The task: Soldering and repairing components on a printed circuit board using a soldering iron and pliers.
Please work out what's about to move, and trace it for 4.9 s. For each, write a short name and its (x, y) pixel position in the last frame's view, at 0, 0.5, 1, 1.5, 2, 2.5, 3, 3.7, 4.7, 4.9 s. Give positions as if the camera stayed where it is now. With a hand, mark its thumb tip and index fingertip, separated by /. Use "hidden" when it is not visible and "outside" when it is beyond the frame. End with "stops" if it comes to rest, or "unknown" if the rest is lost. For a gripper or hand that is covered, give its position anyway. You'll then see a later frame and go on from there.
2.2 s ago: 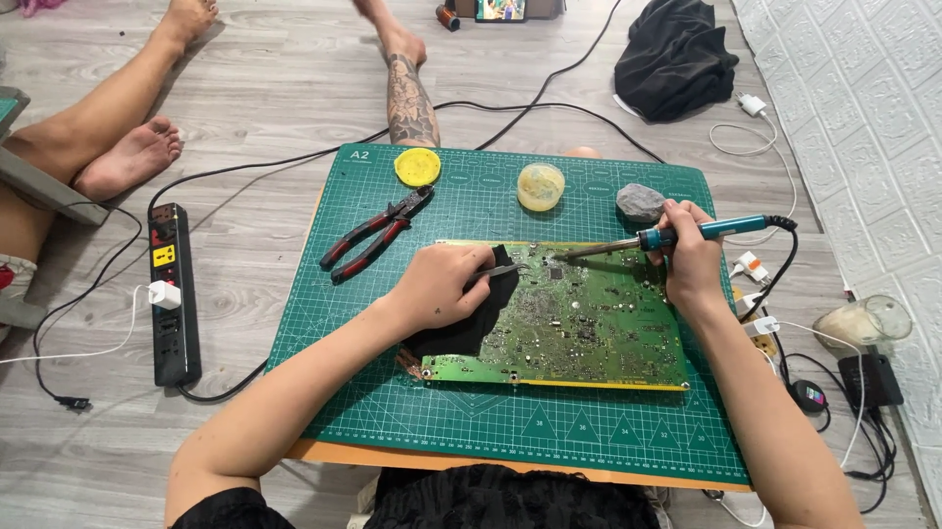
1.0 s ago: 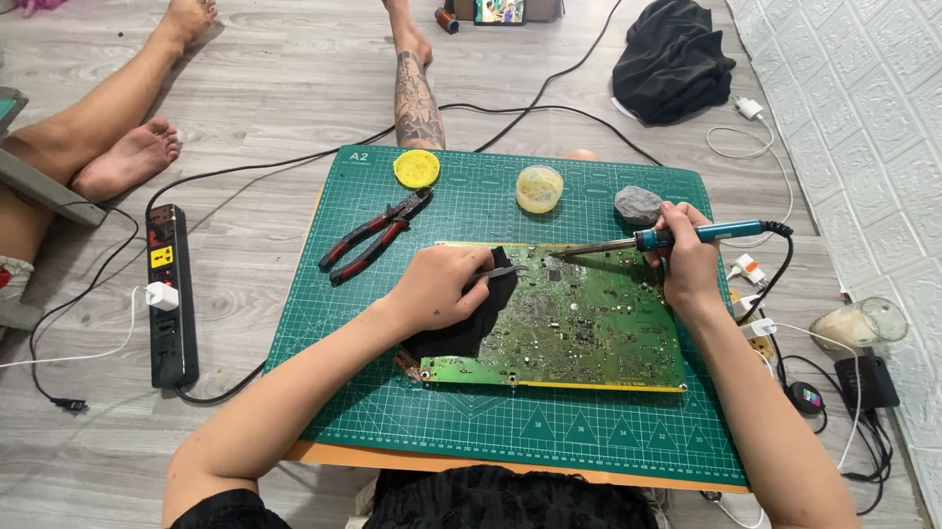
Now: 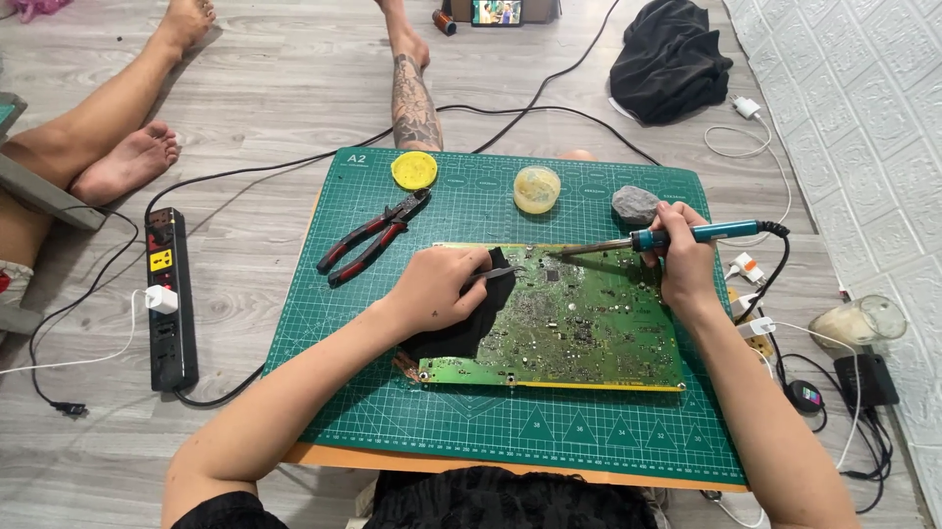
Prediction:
metal tweezers: (493, 273) (494, 273) (494, 273) (494, 273) (492, 272) (492, 272) (493, 269) (503, 282) (489, 257) (488, 249)
small black cloth: (467, 328) (467, 328) (467, 328) (467, 328) (467, 328) (467, 328) (467, 328) (467, 328) (460, 343) (447, 349)
left hand: (482, 281)/(483, 271) (482, 279)/(484, 270) (482, 279)/(484, 270) (482, 281)/(484, 270) (481, 280)/(483, 269) (481, 280)/(483, 268) (485, 280)/(484, 270) (497, 284)/(496, 278) (480, 269)/(477, 256) (482, 260)/(472, 248)
right hand: (662, 199)/(659, 232) (662, 199)/(659, 231) (661, 199)/(658, 232) (663, 199)/(660, 231) (665, 199)/(661, 232) (667, 201)/(665, 231) (663, 202)/(660, 236) (647, 211)/(643, 238) stops

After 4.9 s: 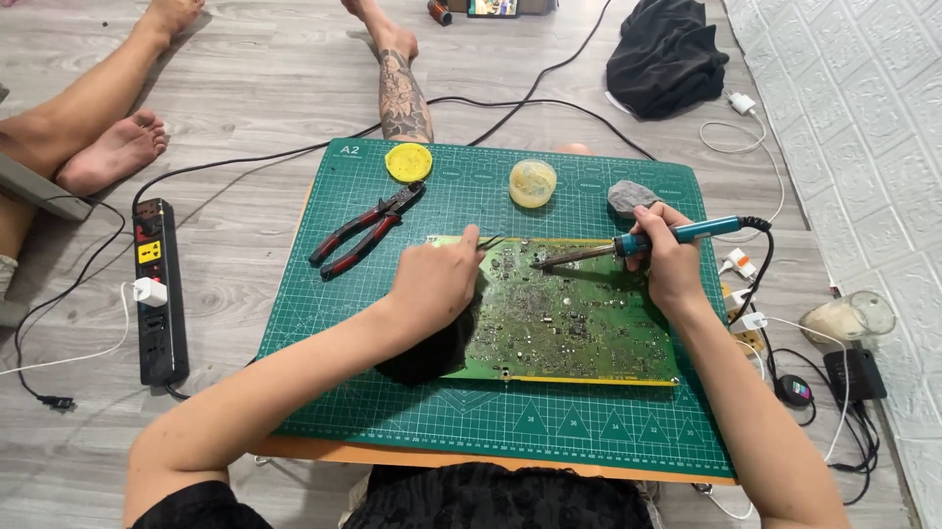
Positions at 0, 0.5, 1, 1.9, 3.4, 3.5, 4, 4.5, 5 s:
left hand: (477, 254)/(466, 242) (485, 247)/(491, 240) (480, 259)/(477, 253) stops
right hand: (640, 205)/(636, 234) (650, 202)/(642, 234) (623, 215)/(628, 240) stops

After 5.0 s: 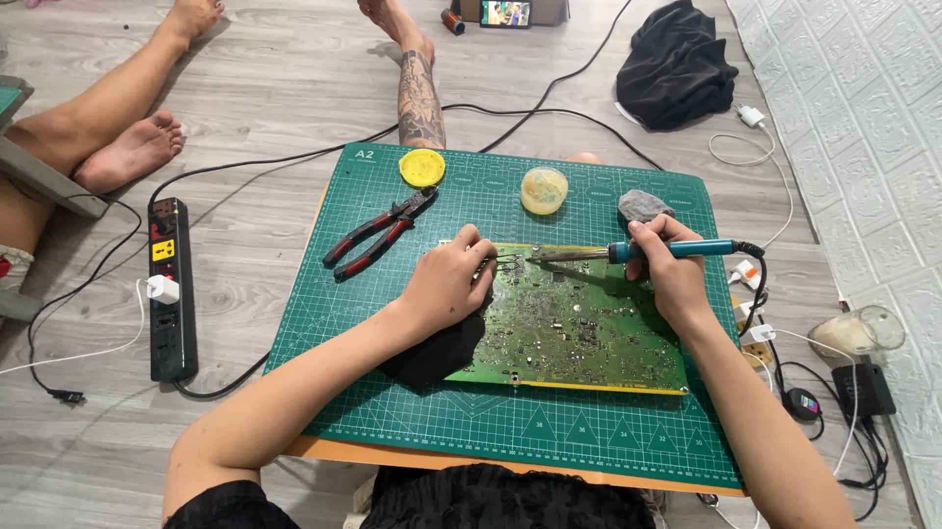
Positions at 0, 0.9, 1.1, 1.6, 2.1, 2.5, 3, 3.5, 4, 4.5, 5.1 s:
right hand: (634, 222)/(640, 250) (613, 238)/(620, 253) (618, 236)/(624, 251) (613, 236)/(620, 254) (621, 233)/(627, 251) (621, 234)/(625, 252) (617, 237)/(622, 254) stops

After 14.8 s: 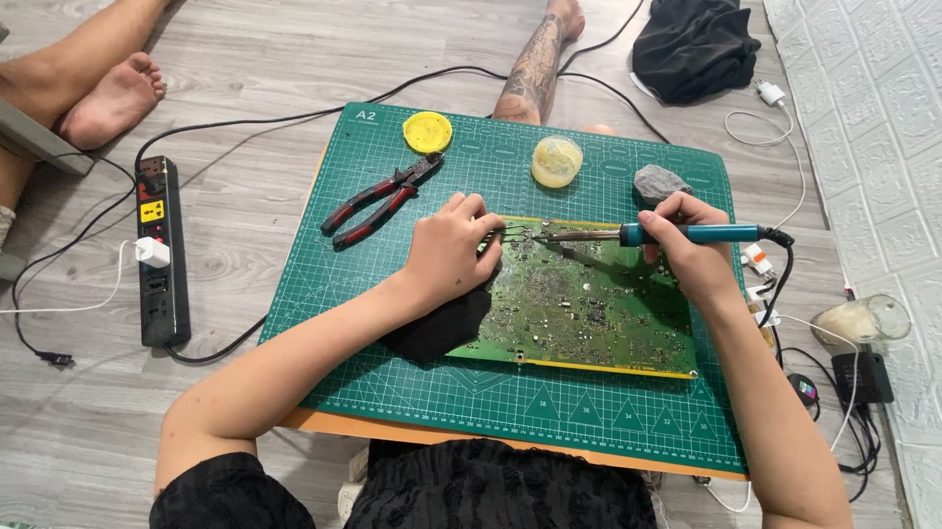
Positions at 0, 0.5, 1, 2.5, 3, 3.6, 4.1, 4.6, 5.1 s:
right hand: (642, 213)/(643, 228) (640, 214)/(643, 227) (642, 215)/(644, 227) (641, 214)/(643, 227) (642, 214)/(645, 227) (642, 209)/(648, 227) (647, 202)/(646, 226) (652, 204)/(654, 230) (671, 193)/(665, 225)

